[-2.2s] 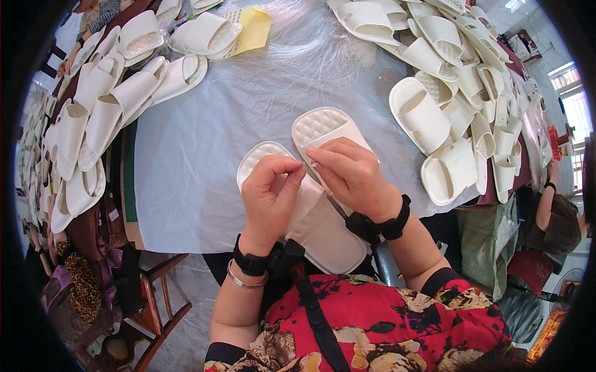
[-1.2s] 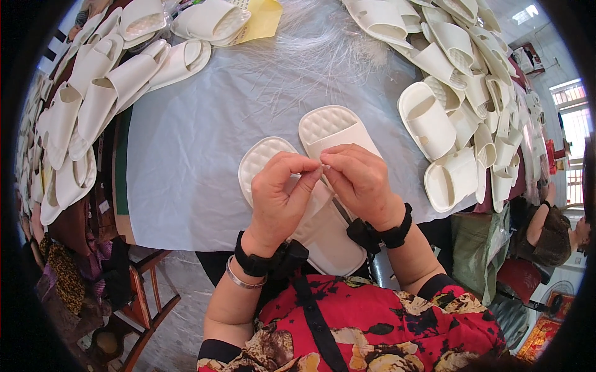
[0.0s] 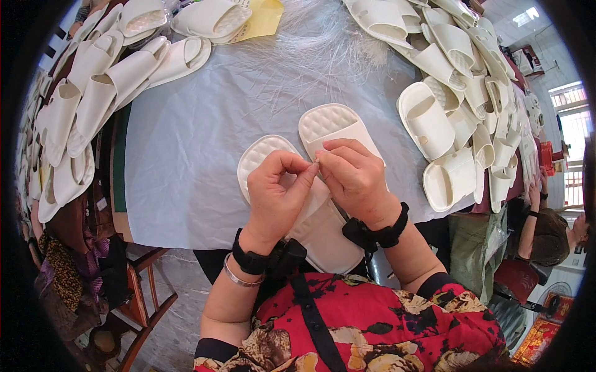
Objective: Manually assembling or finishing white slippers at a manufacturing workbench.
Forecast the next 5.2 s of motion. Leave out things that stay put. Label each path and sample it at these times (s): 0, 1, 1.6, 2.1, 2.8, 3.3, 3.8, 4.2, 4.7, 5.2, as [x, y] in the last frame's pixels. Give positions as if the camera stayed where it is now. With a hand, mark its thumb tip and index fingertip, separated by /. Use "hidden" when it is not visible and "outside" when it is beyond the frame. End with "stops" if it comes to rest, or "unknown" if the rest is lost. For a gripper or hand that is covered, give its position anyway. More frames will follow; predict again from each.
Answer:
white slipper: [302, 206] [302, 206] [309, 205] [297, 202] [456, 115] [453, 127] stops
white slipper: [344, 156] [344, 156] [364, 161] [345, 160] [495, 102] [495, 115] stops
white slipper: [96, 106] [96, 106] [96, 106] [96, 106] [96, 106] [96, 106] [96, 106] [124, 95] [244, 177] [246, 190]
white slipper: [132, 73] [132, 73] [132, 73] [132, 73] [132, 73] [132, 73] [132, 73] [158, 61] [312, 157] [327, 189]
left hand: [314, 168]/[307, 167] [293, 161]/[286, 160] [260, 160]/[262, 166] [279, 187]/[278, 194] [281, 171]/[279, 169] [289, 173]/[285, 170] [90, 117]/[108, 108] [104, 129]/[113, 115] [178, 175]/[196, 149] [181, 183]/[215, 149]
right hand: [325, 164]/[322, 156] [342, 164]/[351, 159] [321, 186]/[327, 162] [317, 188]/[326, 183] [480, 126]/[483, 123] [459, 137]/[466, 121] [326, 213]/[330, 196] [321, 214]/[335, 201] [356, 183]/[373, 140] [376, 232]/[399, 175]

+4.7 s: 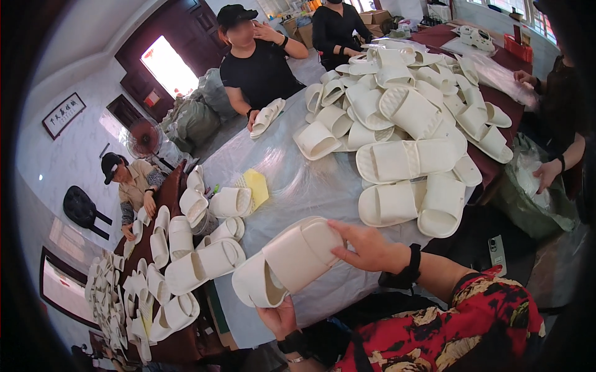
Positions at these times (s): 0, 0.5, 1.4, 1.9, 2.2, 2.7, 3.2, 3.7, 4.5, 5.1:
white slipper: [270, 274] [269, 277] [249, 266] [276, 264] [328, 248] [328, 248] [330, 247] [328, 249] [320, 256] [320, 256]
white slipper: [300, 253] [303, 263] [287, 252] [381, 193] [396, 217] [303, 274] [301, 273] [303, 275] [299, 264] [297, 269]
left hand: [253, 295]/[259, 278] [254, 296]/[267, 274] [256, 287]/[262, 269] [253, 278]/[254, 267] [303, 250]/[293, 242] [309, 293]/[306, 278] [305, 284]/[282, 279] [305, 282]/[282, 276] [306, 263]/[280, 252] [299, 265]/[276, 256]
right hand: [333, 253]/[332, 225] [343, 270]/[334, 236] [335, 253]/[324, 242] [407, 172]/[406, 165] [438, 192]/[435, 178] [309, 230]/[308, 220] [336, 236]/[329, 213] [339, 233]/[330, 212] [332, 197]/[335, 194] [306, 172]/[309, 166]

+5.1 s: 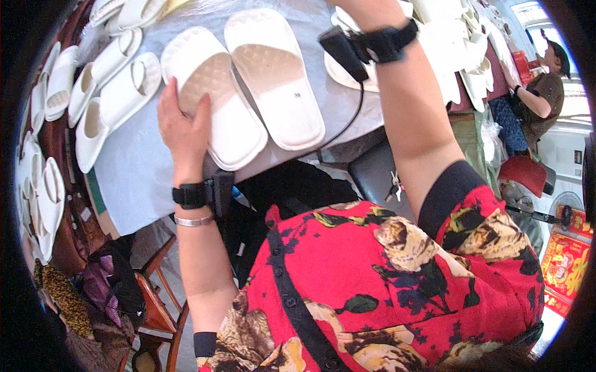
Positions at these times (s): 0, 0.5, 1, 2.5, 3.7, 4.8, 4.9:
white slipper: [214, 98] [220, 71] stops
thin clear plastic tie: hidden [315, 65] outside hidden [258, 138] hidden hidden
left hand: [216, 94]/[184, 75] [210, 68]/[181, 41] [204, 121]/[196, 100] [183, 165]/[192, 159] [227, 163]/[231, 155] unknown
right hand: outside [345, 83]/[342, 75] [349, 18]/[352, 14] unknown

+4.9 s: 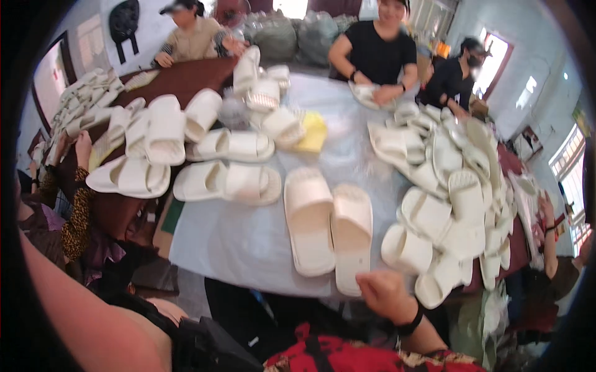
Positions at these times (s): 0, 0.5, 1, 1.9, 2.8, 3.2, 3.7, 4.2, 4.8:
white slipper: [310, 221] [310, 221] [310, 221] [321, 256] [323, 251] [322, 253] [322, 250] [327, 248] [325, 242]
right hand: [360, 283]/[359, 281] [358, 285]/[359, 282] [348, 260]/[352, 259] [344, 244]/[345, 242] [321, 255]/[324, 253] [319, 252]/[321, 247] [324, 252]/[325, 250] [330, 249]/[329, 245] [310, 281]/[307, 274]

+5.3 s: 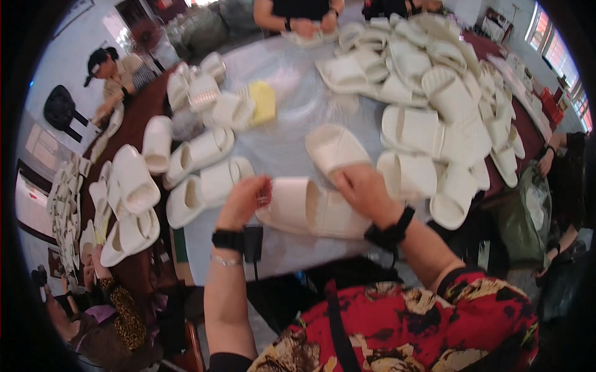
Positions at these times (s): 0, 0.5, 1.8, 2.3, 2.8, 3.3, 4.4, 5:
white slipper: [343, 163] [344, 160] [344, 160] [342, 187] [342, 191] [338, 189] [337, 179] [337, 179]
white slipper: [312, 208] [324, 236] stops
thin clear plastic tie: hidden hidden [316, 185] hidden hidden hidden [293, 177] [289, 178]
left hand: [261, 180]/[270, 179] [289, 186]/[297, 155] [303, 166]/[305, 169] [315, 164]/[321, 169] [314, 169]/[320, 175] [310, 171]/[310, 176] [286, 172]/[292, 169] [281, 179]/[277, 168]
right hand: [339, 177]/[345, 182] [355, 166]/[361, 174] [322, 197]/[321, 194] [360, 204]/[365, 203] [339, 198]/[341, 192] [333, 192]/[340, 193] [302, 187]/[297, 180] [301, 180]/[300, 177]

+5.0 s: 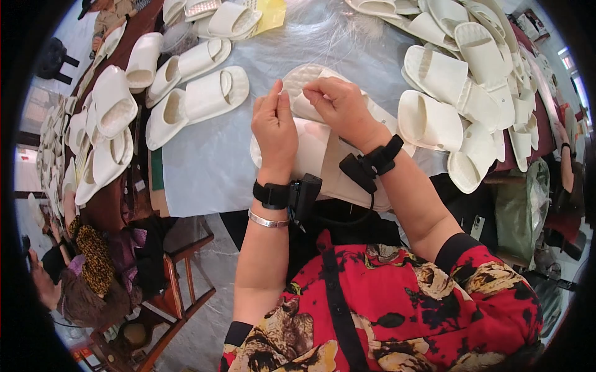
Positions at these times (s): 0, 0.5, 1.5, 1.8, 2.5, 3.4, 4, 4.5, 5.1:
thin clear plastic tie: [293, 94] [295, 100] [291, 102] [290, 103] [290, 106] [294, 111] [290, 108] [296, 106] [290, 104]
left hand: [283, 94]/[281, 81] [294, 103]/[291, 87] [289, 106]/[294, 92] [288, 108]/[295, 94] [288, 111]/[295, 96] [299, 118]/[299, 120] [290, 111]/[292, 105] [291, 113]/[294, 111] [284, 109]/[289, 107]
right hand: [308, 97]/[308, 93] [305, 107]/[301, 100] [305, 109]/[307, 106] [306, 109]/[307, 108] [307, 111]/[306, 108] [308, 117]/[305, 111] [304, 115]/[304, 110] [307, 117]/[302, 110] [306, 111]/[307, 109]

